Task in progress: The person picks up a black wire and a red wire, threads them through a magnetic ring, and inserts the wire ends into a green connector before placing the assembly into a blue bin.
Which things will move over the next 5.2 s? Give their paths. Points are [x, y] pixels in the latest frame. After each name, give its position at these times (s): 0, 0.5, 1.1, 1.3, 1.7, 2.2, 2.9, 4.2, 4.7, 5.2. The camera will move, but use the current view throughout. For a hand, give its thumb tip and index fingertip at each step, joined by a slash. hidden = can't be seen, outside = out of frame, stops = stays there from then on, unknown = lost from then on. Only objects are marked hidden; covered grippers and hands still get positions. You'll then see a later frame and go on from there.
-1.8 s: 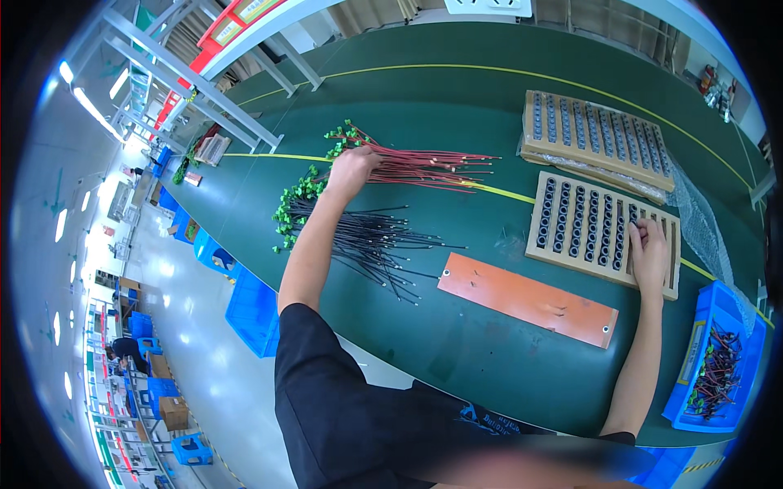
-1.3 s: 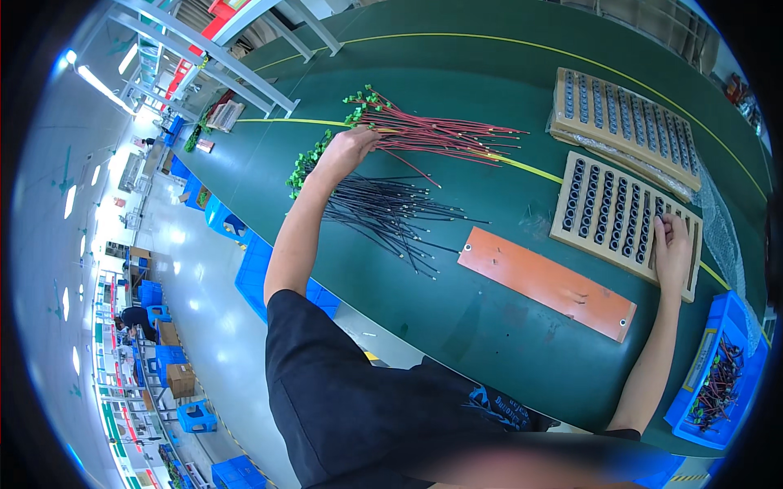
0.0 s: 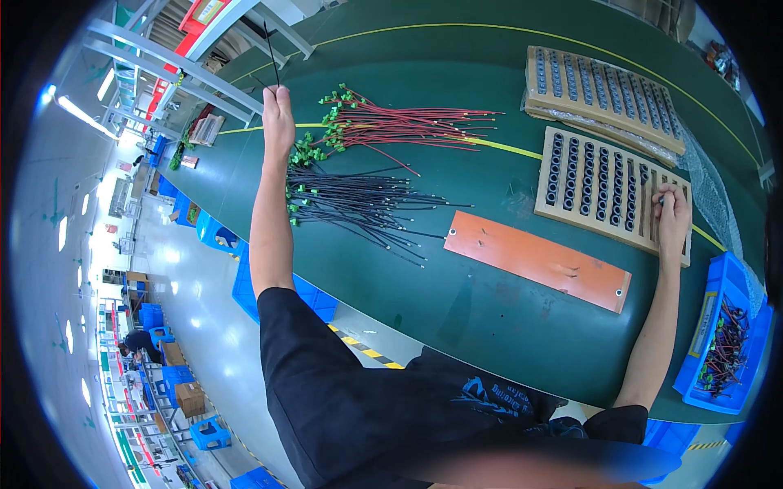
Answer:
red wire with green connector: [276, 88] [569, 170] [594, 235] [592, 234] [587, 238] [591, 228] [576, 236] [579, 247] [582, 237] [587, 239]
black wire with green connector: [274, 67] [570, 168] [594, 238] [593, 237] [586, 243] [592, 228] [577, 234] [580, 245] [584, 237] [588, 237]
dark magnetic ring: hidden hidden [639, 255] [641, 257] [634, 250] [639, 240] [605, 245] [549, 234] [555, 226] [557, 226]
left hand: [285, 86]/[285, 89] [553, 168]/[562, 162] [593, 235]/[583, 238] [588, 235]/[579, 241] [584, 238]/[575, 242] [584, 226]/[580, 229] [590, 246]/[589, 244] [482, 211]/[495, 208] [491, 208]/[499, 202] [493, 208]/[501, 202]
right hand: [666, 190]/[660, 188] [639, 234]/[623, 217] [626, 241]/[640, 213] [626, 239]/[649, 213] [624, 244]/[629, 216] [651, 236]/[648, 214] [615, 244]/[604, 207] [559, 227]/[540, 233] [566, 219]/[547, 226] [568, 220]/[550, 225]

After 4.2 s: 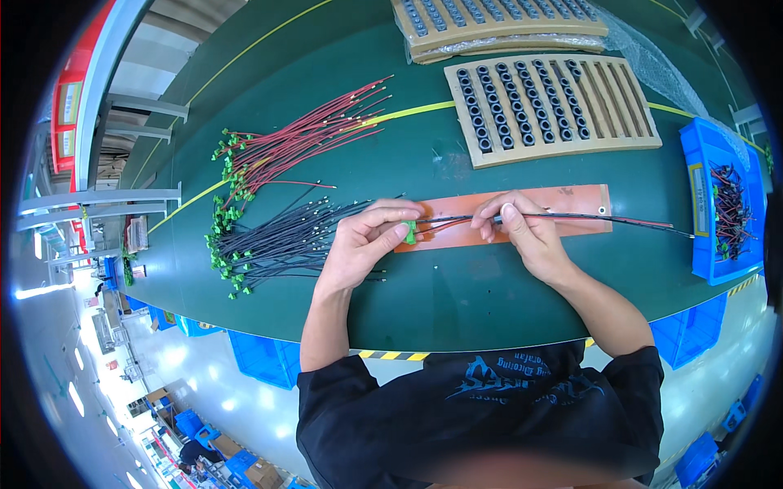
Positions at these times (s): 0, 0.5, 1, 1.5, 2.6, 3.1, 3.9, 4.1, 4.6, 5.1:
red wire with green connector: [541, 216] [540, 200] [546, 198] [548, 200] [547, 192] [518, 144] [400, 200] [403, 204] [468, 216] [502, 188]
black wire with green connector: [541, 214] [542, 199] [546, 196] [548, 198] [548, 190] [501, 143] [402, 196] [402, 200] [471, 215] [501, 182]
dark magnetic ring: [497, 219] [500, 205] [503, 202] [505, 204] [509, 195] [490, 198] [476, 230] [483, 235] [504, 242] [509, 209]
left hand: [404, 227]/[417, 214] [414, 215]/[420, 203] [416, 212]/[422, 201] [427, 219]/[428, 200] [429, 224]/[433, 210] [429, 231]/[431, 223] [350, 195]/[352, 161] [344, 196]/[345, 164] [460, 189]/[461, 184] [464, 189]/[466, 178]
right hand: [506, 206]/[485, 220] [511, 191]/[490, 207] [513, 189]/[493, 203] [514, 190]/[496, 205] [512, 189]/[500, 195] [482, 201]/[472, 192] [469, 242]/[471, 241] [474, 247]/[474, 242] [501, 247]/[498, 232] [513, 209]/[512, 197]

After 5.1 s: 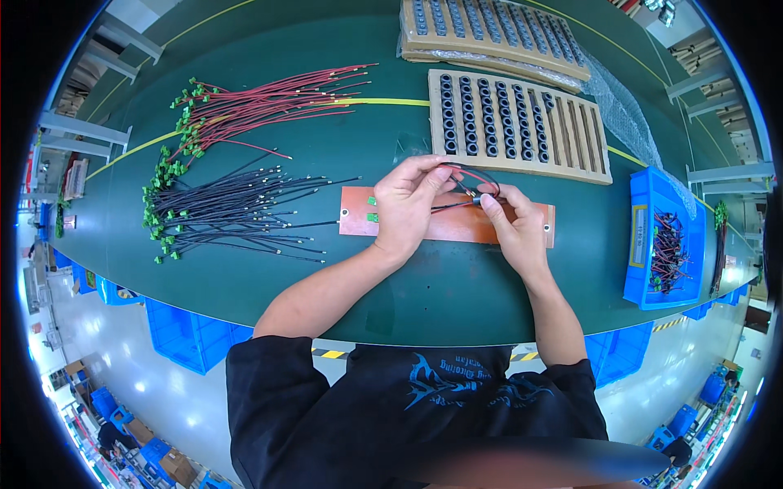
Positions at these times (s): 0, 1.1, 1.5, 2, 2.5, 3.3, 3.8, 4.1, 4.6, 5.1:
red wire with green connector: [480, 177] [483, 180] [482, 179] [483, 197] [482, 197] [484, 198] [477, 209] [482, 212] [482, 204] [479, 198]
black wire with green connector: [480, 171] [483, 173] [482, 174] [483, 194] [483, 193] [484, 194] [477, 205] [483, 210] [482, 198] [480, 186]
dark magnetic ring: [478, 200] [482, 204] [481, 204] [484, 205] [484, 205] [483, 204] [495, 205] [490, 206] [486, 202] [485, 200]
left hand: [444, 169]/[448, 159] [448, 174]/[452, 167] [448, 175]/[451, 169] [448, 195]/[451, 190] [449, 195]/[451, 192] [453, 199]/[452, 194] [465, 215]/[465, 207] [460, 210]/[458, 207] [467, 211]/[458, 206] [472, 208]/[459, 203]
right hand: [484, 200]/[483, 190] [489, 205]/[485, 196] [488, 204]/[485, 194] [491, 206]/[489, 196] [491, 206]/[489, 196] [492, 205]/[489, 195] [494, 206]/[503, 198] [494, 210]/[505, 202] [496, 207]/[504, 199] [497, 206]/[492, 185]

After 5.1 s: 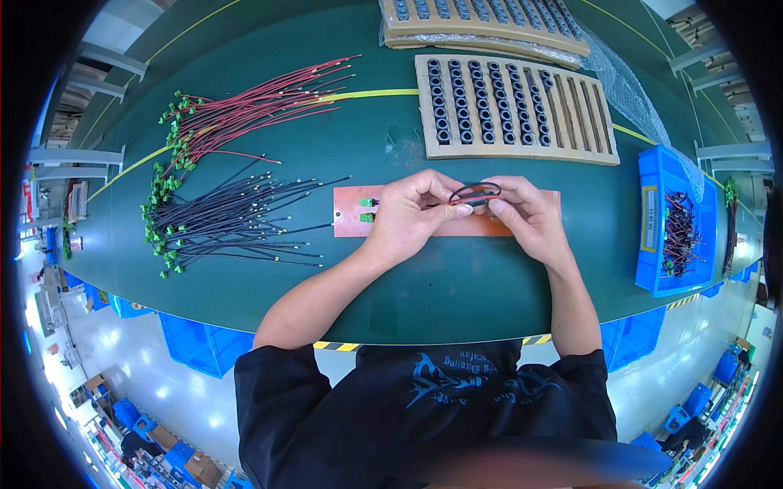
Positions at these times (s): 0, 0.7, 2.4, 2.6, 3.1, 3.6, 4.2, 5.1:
red wire with green connector: [472, 198] [500, 205] [529, 181] [529, 183] [527, 183] [523, 188] [525, 196] [541, 204]
black wire with green connector: [472, 185] [491, 226] [528, 183] [528, 184] [526, 185] [522, 189] [527, 194] [542, 196]
dark magnetic ring: [478, 200] [484, 211] [519, 193] [519, 194] [517, 195] [515, 197] [527, 199] [539, 208]
left hand: [464, 210]/[450, 205] [478, 234]/[466, 225] [530, 177]/[529, 180] [531, 177]/[531, 179] [528, 178]/[529, 180] [527, 181]/[527, 183] [507, 187]/[511, 180] [521, 211]/[530, 206]
right hand: [492, 206]/[485, 182] [553, 184]/[543, 181] [547, 166]/[536, 161] [547, 166]/[537, 163] [545, 166]/[536, 162] [545, 168]/[539, 169] [561, 187]/[567, 197] [571, 192]/[582, 205]

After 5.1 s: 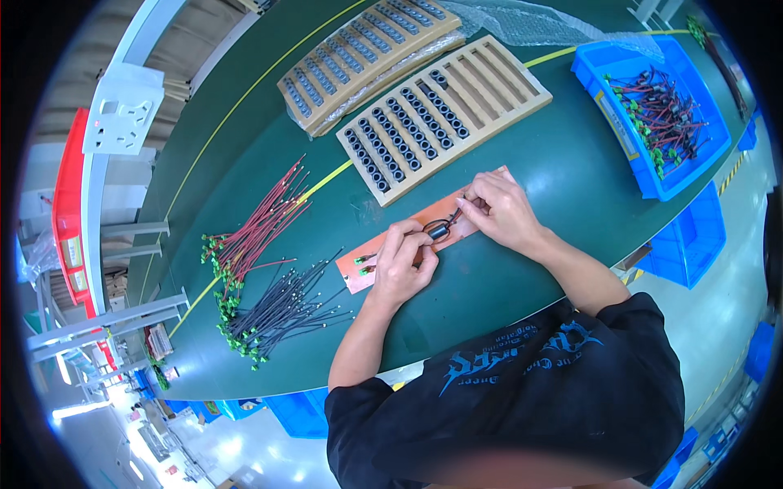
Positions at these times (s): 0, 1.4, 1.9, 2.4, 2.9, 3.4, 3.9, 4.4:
red wire with green connector: [436, 229] [424, 227] [429, 224] [437, 220] [448, 204] [440, 219] [437, 221] [434, 224]
black wire with green connector: [434, 222] [426, 218] [430, 221] [438, 217] [450, 201] [441, 216] [438, 218] [436, 221]
dark magnetic ring: [438, 231] [427, 227] [430, 222] [438, 218] [449, 203] [441, 217] [438, 219] [436, 222]
left hand: [427, 240]/[425, 236] [430, 234]/[420, 227] [434, 230]/[425, 213] [443, 222]/[433, 216] [453, 207]/[445, 202] [480, 192]/[479, 188] [477, 177]/[477, 175] [442, 231]/[431, 217]
right hand: [461, 202]/[477, 205] [466, 191]/[480, 199] [482, 182]/[495, 188] [488, 177]/[499, 183] [498, 162]/[508, 168] [492, 179]/[504, 185] [493, 168]/[506, 175] [484, 179]/[498, 187]

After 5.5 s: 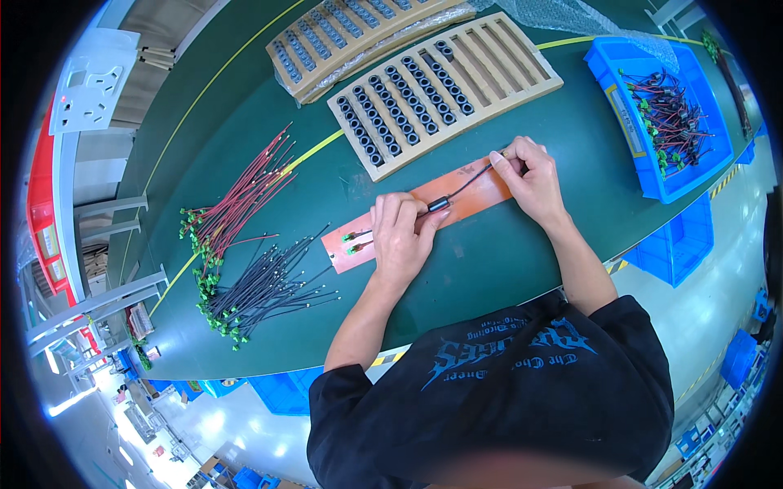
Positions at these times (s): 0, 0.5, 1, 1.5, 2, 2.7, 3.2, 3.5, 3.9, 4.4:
red wire with green connector: [434, 208] [443, 202] [444, 201] [479, 183] [430, 217] [436, 198] [430, 210] [431, 211] [433, 214] [430, 219]
black wire with green connector: [437, 203] [445, 199] [446, 196] [479, 180] [433, 214] [438, 196] [430, 206] [432, 208] [433, 208] [430, 214]
left hand: [442, 214]/[425, 210] [446, 211]/[441, 195] [450, 207]/[443, 191] [468, 190]/[467, 185] [467, 195]/[469, 191] [464, 175]/[463, 169] [433, 216]/[429, 200] [439, 215]/[432, 203] [439, 215]/[433, 202] [438, 224]/[429, 207]
right hand: [493, 157]/[507, 168] [494, 156]/[508, 165] [500, 153]/[513, 166] [496, 163]/[506, 170] [483, 178]/[480, 192] [470, 170]/[475, 173] [457, 171]/[468, 183] [458, 171]/[466, 184] [460, 175]/[469, 185] [463, 174]/[472, 192]

